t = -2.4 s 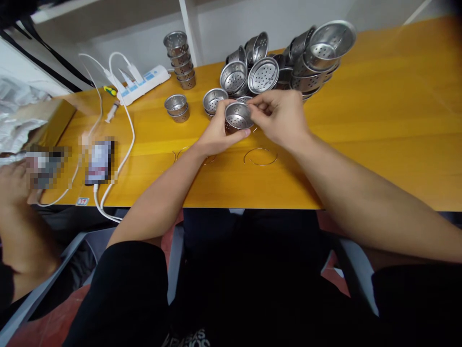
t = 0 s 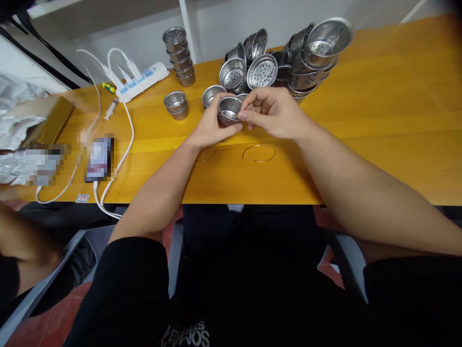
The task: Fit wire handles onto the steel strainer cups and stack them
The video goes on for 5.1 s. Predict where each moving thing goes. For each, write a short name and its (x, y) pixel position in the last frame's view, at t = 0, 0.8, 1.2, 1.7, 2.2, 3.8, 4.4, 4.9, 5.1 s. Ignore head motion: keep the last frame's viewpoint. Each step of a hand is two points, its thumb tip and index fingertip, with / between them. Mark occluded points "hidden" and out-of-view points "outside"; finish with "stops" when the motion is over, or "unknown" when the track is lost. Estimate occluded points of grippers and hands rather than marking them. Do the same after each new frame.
steel strainer cup: (230, 110) (229, 108) (230, 107) (262, 59) (245, 93) stops
steel strainer cup: (175, 101) (175, 101) (175, 101) (175, 101) (175, 101) hidden (217, 94) (230, 105) (232, 105)
thin wire handle: (237, 114) (240, 104) hidden hidden hidden hidden hidden hidden hidden
thin wire handle: (258, 159) (258, 159) (258, 159) (258, 159) (258, 159) (247, 150) (251, 152) (259, 112) (260, 103)
left hand: (236, 130)/(235, 99) (236, 130)/(231, 95) (234, 130)/(231, 91) (230, 110)/(218, 74) (221, 100)/(216, 83) unknown
right hand: (234, 121)/(241, 114) (233, 113)/(239, 105) (232, 123)/(227, 115) (267, 77)/(260, 77) (249, 99)/(247, 98) (256, 152)/(257, 149) (259, 153)/(260, 154) (253, 121)/(256, 119) (250, 104)/(255, 106)

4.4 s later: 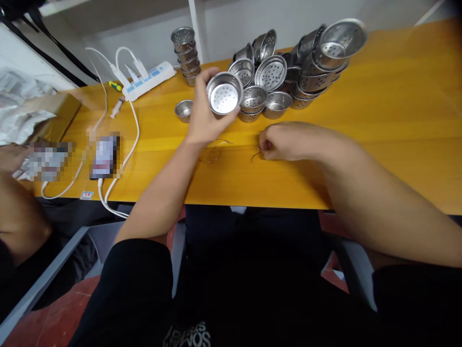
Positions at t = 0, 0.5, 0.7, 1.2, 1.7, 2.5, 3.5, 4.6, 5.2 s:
steel strainer cup: (224, 94) (237, 105) (239, 105) (239, 103) (239, 103) (237, 106) (245, 118) stops
thin wire handle: (256, 154) (267, 113) (268, 105) (266, 100) (267, 98) (269, 100) (259, 112) (248, 117) (247, 117)
left hand: (239, 107)/(217, 69) (249, 127)/(236, 88) (245, 132)/(238, 89) (240, 128)/(236, 83) (246, 125)/(235, 77) (247, 123)/(239, 87) (256, 138)/(247, 104) (253, 133)/(247, 106) (250, 133)/(247, 106)
right hand: (264, 155)/(266, 156) (259, 122)/(263, 120) (258, 105)/(262, 108) (254, 102)/(265, 105) (256, 97)/(268, 102) (261, 92)/(269, 99) (242, 108)/(256, 111) (244, 118)/(258, 117) (243, 122)/(257, 117)

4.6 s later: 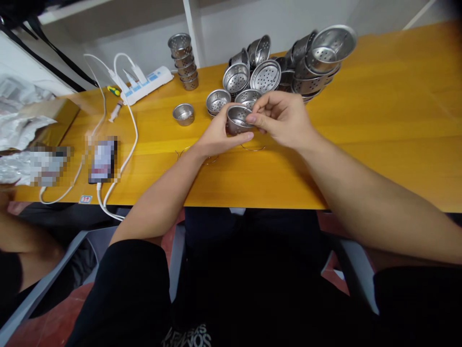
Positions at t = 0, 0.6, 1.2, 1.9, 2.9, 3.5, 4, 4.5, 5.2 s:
steel strainer cup: (239, 120) (240, 119) (235, 114) (258, 77) (283, 88) (274, 97) (278, 92) stops
steel strainer cup: (183, 114) (183, 114) (183, 114) (183, 114) (183, 114) (185, 104) (185, 98) (192, 90) (197, 89)
thin wire handle: (245, 120) (243, 120) (248, 109) hidden hidden hidden hidden hidden hidden
thin wire handle: (253, 149) (253, 149) (253, 149) (253, 149) (253, 149) (253, 149) (250, 149) (260, 145) (255, 135)
left hand: (250, 135)/(244, 109) (247, 135)/(244, 108) (245, 132)/(238, 102) (237, 115)/(228, 81) (234, 112)/(231, 84) (190, 85)/(178, 74) (199, 107)/(182, 86) (208, 101)/(188, 76) (214, 103)/(189, 76)
right hand: (240, 121)/(254, 119) (240, 125)/(253, 120) (243, 113)/(248, 117) (264, 92)/(261, 91) (278, 102)/(277, 100) (270, 106)/(269, 104) (257, 152)/(259, 150) (271, 156)/(273, 154) (260, 142)/(258, 139)

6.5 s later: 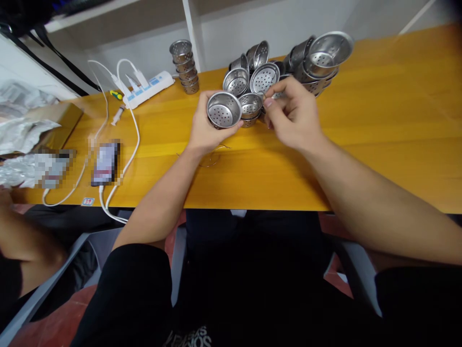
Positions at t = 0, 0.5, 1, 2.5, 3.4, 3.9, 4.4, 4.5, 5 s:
steel strainer cup: (224, 110) (233, 113) (242, 121) (243, 121) (239, 114) (239, 116) (254, 92) (268, 78) (280, 87)
thin wire handle: (263, 101) (259, 105) (259, 118) (248, 123) hidden hidden hidden hidden hidden
left hand: (243, 123)/(223, 94) (243, 131)/(233, 98) (257, 142)/(243, 103) (252, 138)/(244, 107) (247, 129)/(238, 92) (247, 127)/(238, 97) (239, 120)/(226, 85) (236, 117)/(222, 82) (236, 113)/(224, 80)
right hand: (260, 101)/(256, 101) (246, 104)/(247, 100) (246, 109)/(246, 107) (246, 129)/(258, 119) (243, 124)/(245, 111) (241, 136)/(234, 125) (256, 107)/(256, 99) (269, 95)/(266, 90) (279, 98)/(274, 94)

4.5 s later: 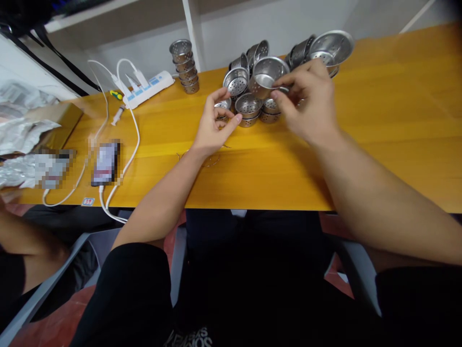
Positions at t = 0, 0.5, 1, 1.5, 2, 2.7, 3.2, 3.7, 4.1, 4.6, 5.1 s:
steel strainer cup: (269, 77) (280, 86) (278, 93) (275, 92) (282, 88) stops
stack of steel strainer cups: (187, 77) (187, 77) (187, 77) (187, 77) (187, 77) (192, 76) (180, 96) (177, 112) (176, 113) (178, 113) (175, 111)
steel strainer cup: (180, 49) (180, 49) (180, 49) (180, 49) (180, 49) (180, 49) (161, 72) (157, 85) (155, 85) (156, 85) (155, 92)
steel strainer cup: (183, 61) (183, 61) (183, 61) (183, 61) (183, 61) (185, 61) (167, 85) (162, 99) (160, 98) (161, 98) (160, 103)
left hand: (237, 117)/(222, 82) (236, 113)/(224, 80) (234, 116)/(227, 88) (227, 110)/(224, 93) (205, 92)/(192, 85) (190, 79)/(179, 61) (183, 84)/(160, 67) (172, 98)/(156, 89) (168, 101)/(145, 82) (172, 100)/(146, 82) (170, 101)/(153, 91)
right hand: (269, 95)/(266, 89) (279, 97)/(274, 93) (281, 107)/(276, 103) (277, 101)/(268, 95) (249, 114)/(254, 117) (248, 117)/(254, 121) (245, 119)/(252, 126) (244, 122)/(252, 127) stops

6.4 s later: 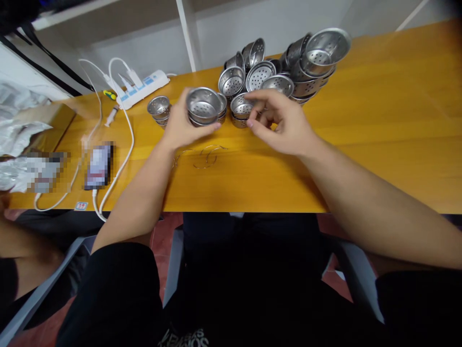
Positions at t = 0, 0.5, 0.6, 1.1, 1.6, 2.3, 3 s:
steel strainer cup: (204, 103) (233, 125) (234, 127) (246, 136) (261, 126) stops
steel strainer cup: (205, 120) (211, 124) (205, 121) (193, 108) (190, 104) (196, 108) (211, 117)
thin wire handle: (209, 159) (209, 159) (209, 159) (209, 159) (206, 159) (227, 154) (235, 163)
left hand: (217, 132)/(202, 96) (224, 151)/(219, 107) (218, 145)/(210, 105) (209, 128)/(192, 93) (206, 123)/(189, 91) (211, 127)/(196, 93) (220, 143)/(214, 103)
right hand: (243, 124)/(237, 102) (237, 132)/(238, 130) (239, 134)/(242, 132) (258, 148)/(259, 142) (212, 171)/(200, 159) (239, 153)/(236, 156) (247, 162)/(245, 164)

